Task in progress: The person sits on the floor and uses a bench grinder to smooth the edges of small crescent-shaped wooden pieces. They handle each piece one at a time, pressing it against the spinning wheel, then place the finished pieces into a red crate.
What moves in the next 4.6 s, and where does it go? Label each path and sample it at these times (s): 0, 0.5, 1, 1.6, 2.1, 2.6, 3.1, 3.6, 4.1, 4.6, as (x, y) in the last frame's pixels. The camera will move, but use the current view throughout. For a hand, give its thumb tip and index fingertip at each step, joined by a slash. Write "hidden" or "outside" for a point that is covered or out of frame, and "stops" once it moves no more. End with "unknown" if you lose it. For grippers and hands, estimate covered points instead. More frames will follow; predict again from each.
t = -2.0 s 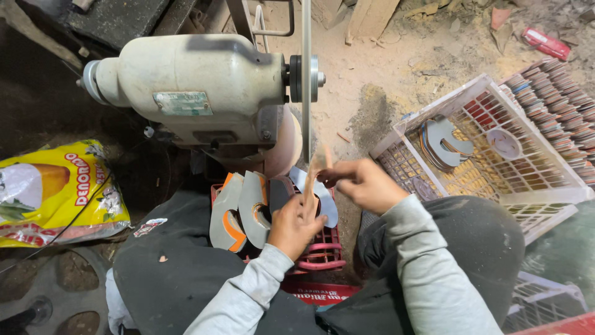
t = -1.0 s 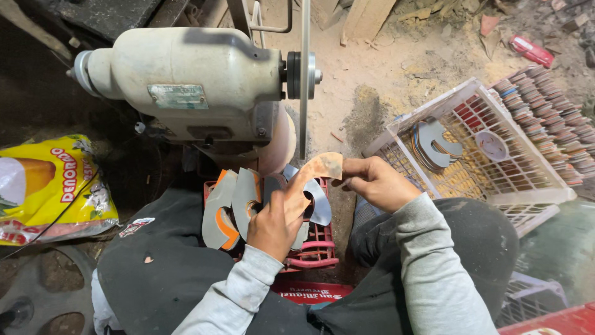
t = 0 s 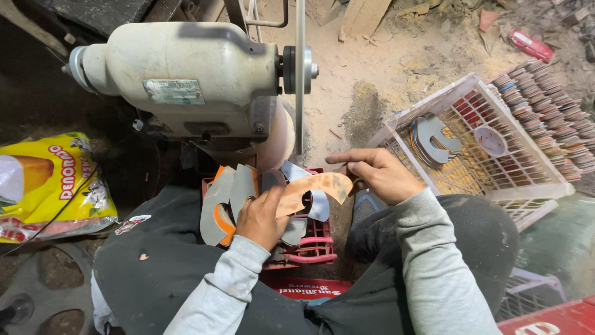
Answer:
peach-orange crescent piece: (314, 184) (304, 194) (304, 180) (317, 182) stops
gray crescent piece: (290, 226) (290, 226) (290, 226) (262, 207) (275, 204) (327, 189) (314, 143) (318, 161) (309, 150) (312, 140)
left hand: (281, 214)/(281, 191) (289, 204)/(290, 180) (275, 190)/(264, 173) (269, 183)/(259, 169) (267, 174)/(259, 166) (317, 218)/(329, 219) (317, 183)/(315, 174) (319, 207)/(312, 185) (319, 196)/(316, 177) (319, 183)/(317, 177)
right hand: (349, 164)/(326, 160) (329, 194)/(324, 193) (319, 182)/(316, 172) (280, 243)/(288, 215) (301, 218)/(303, 211) (340, 169)/(333, 160) (319, 139)/(309, 121) (329, 163)/(314, 152) (322, 154)/(308, 133) (319, 142)/(308, 122)

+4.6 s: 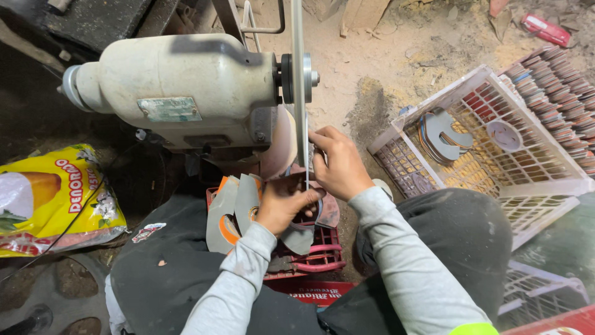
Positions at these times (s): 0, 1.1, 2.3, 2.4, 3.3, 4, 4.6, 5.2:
gray crescent piece: (307, 163) (304, 153) (308, 173) (313, 183) (313, 159) (306, 179) (306, 166) (306, 162)
left hand: (320, 193)/(318, 186) (311, 177)/(313, 180) (315, 205)/(317, 200) (330, 228)/(325, 216) (330, 195)/(323, 172) (322, 219)/(306, 185) (317, 197)/(320, 180) (320, 189)/(317, 170)
right hand: (318, 153)/(306, 133) (319, 147)/(305, 123) (322, 173)/(307, 147) (324, 190)/(313, 168) (330, 156)/(317, 135) (334, 180)/(313, 169) (323, 165)/(307, 145) (326, 157)/(306, 136)

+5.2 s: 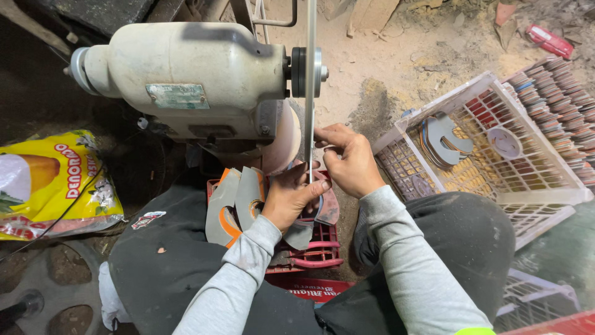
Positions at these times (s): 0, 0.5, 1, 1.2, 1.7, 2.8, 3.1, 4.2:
gray crescent piece: (311, 158) (308, 179) (308, 170) (305, 171) (311, 176) (335, 159) (319, 157) (336, 166)
left hand: (324, 185)/(321, 167) (323, 215)/(299, 182) (322, 185)/(320, 170) (324, 203)/(321, 180) (330, 213)/(317, 183) (337, 214)/(306, 176) (328, 196)/(320, 177) (318, 208)/(313, 182)
right hand: (331, 154)/(313, 132) (344, 178)/(324, 173) (324, 145)/(309, 120) (323, 159)/(307, 140) (335, 160)/(320, 153) (338, 172)/(349, 167) (319, 171)/(328, 159) (355, 171)/(337, 152)

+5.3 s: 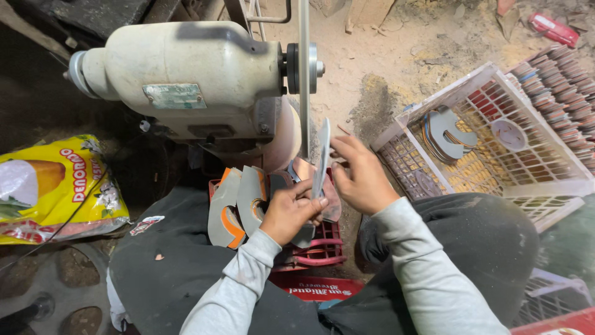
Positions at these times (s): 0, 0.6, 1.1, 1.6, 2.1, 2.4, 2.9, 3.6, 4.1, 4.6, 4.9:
gray crescent piece: (323, 163) (382, 164) (354, 220) (306, 189) (341, 208) stops
gray crescent piece: (281, 188) (281, 188) (281, 188) (281, 188) (281, 188) (281, 188) (275, 205) (325, 172) (311, 156) (329, 177) (321, 166)
left hand: (324, 200)/(326, 181) (319, 196)/(324, 185) (312, 225)/(311, 203) (280, 191)/(273, 177) (280, 193)/(271, 181) (278, 193)/(268, 184) (274, 189)/(266, 178) (329, 210)/(326, 187) (326, 197)/(320, 179) (322, 221)/(312, 188) (330, 203)/(325, 182)
right hand: (338, 165)/(329, 141) (329, 170)/(315, 136) (350, 194)/(339, 166) (327, 183)/(327, 171) (317, 205)/(324, 176) (317, 205)/(324, 175) (285, 239)/(284, 217) (324, 181)/(332, 156) (322, 153)/(313, 125) (331, 166)/(333, 161) (333, 154)/(323, 137)

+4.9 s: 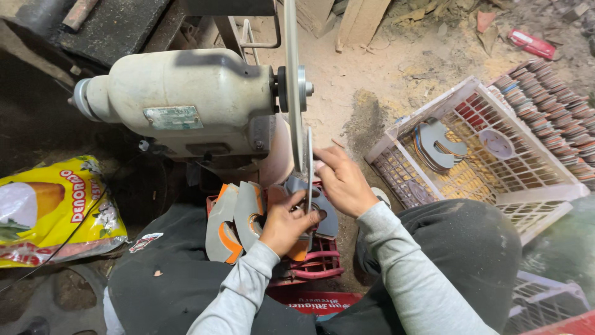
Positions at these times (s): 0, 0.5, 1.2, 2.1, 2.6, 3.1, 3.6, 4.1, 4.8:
gray crescent piece: (310, 177) (304, 185) (300, 170) (301, 168) (307, 169) (303, 166) (318, 176) (309, 166) (337, 214)
left hand: (321, 213)/(316, 192) (320, 228)/(311, 205) (313, 206)/(313, 190) (310, 205)/(312, 192) (319, 212)/(315, 195) (310, 210)/(310, 198) (317, 219)/(308, 195) (313, 206)/(309, 202) (325, 245)/(299, 201)
right hand: (322, 165)/(312, 150) (323, 186)/(304, 166) (314, 173)/(298, 144) (311, 173)/(297, 146) (323, 176)/(310, 161) (309, 182)/(298, 156) (323, 182)/(312, 169) (304, 178)/(298, 150) (347, 204)/(340, 198)

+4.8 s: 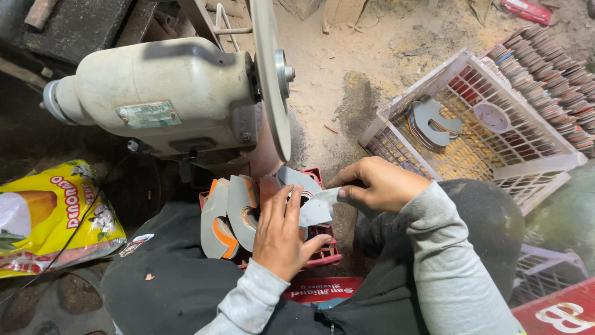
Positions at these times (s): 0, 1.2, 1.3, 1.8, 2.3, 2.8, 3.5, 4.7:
gray crescent piece: (318, 206) (304, 177) (303, 171) (300, 174) (299, 170) (299, 163) (303, 175) (308, 176)
left hand: (323, 237)/(294, 193) (312, 213)/(303, 194) (314, 205)/(316, 192) (310, 208)/(313, 198) (306, 196)/(312, 193) (309, 190)/(312, 195) (315, 213)/(311, 197) (317, 214)/(311, 193)
right hand: (344, 195)/(337, 189) (331, 173)/(312, 168) (324, 166)/(306, 155) (319, 171)/(300, 159) (317, 167)/(299, 148) (316, 157)/(301, 143) (327, 170)/(311, 169) (329, 166)/(316, 164)

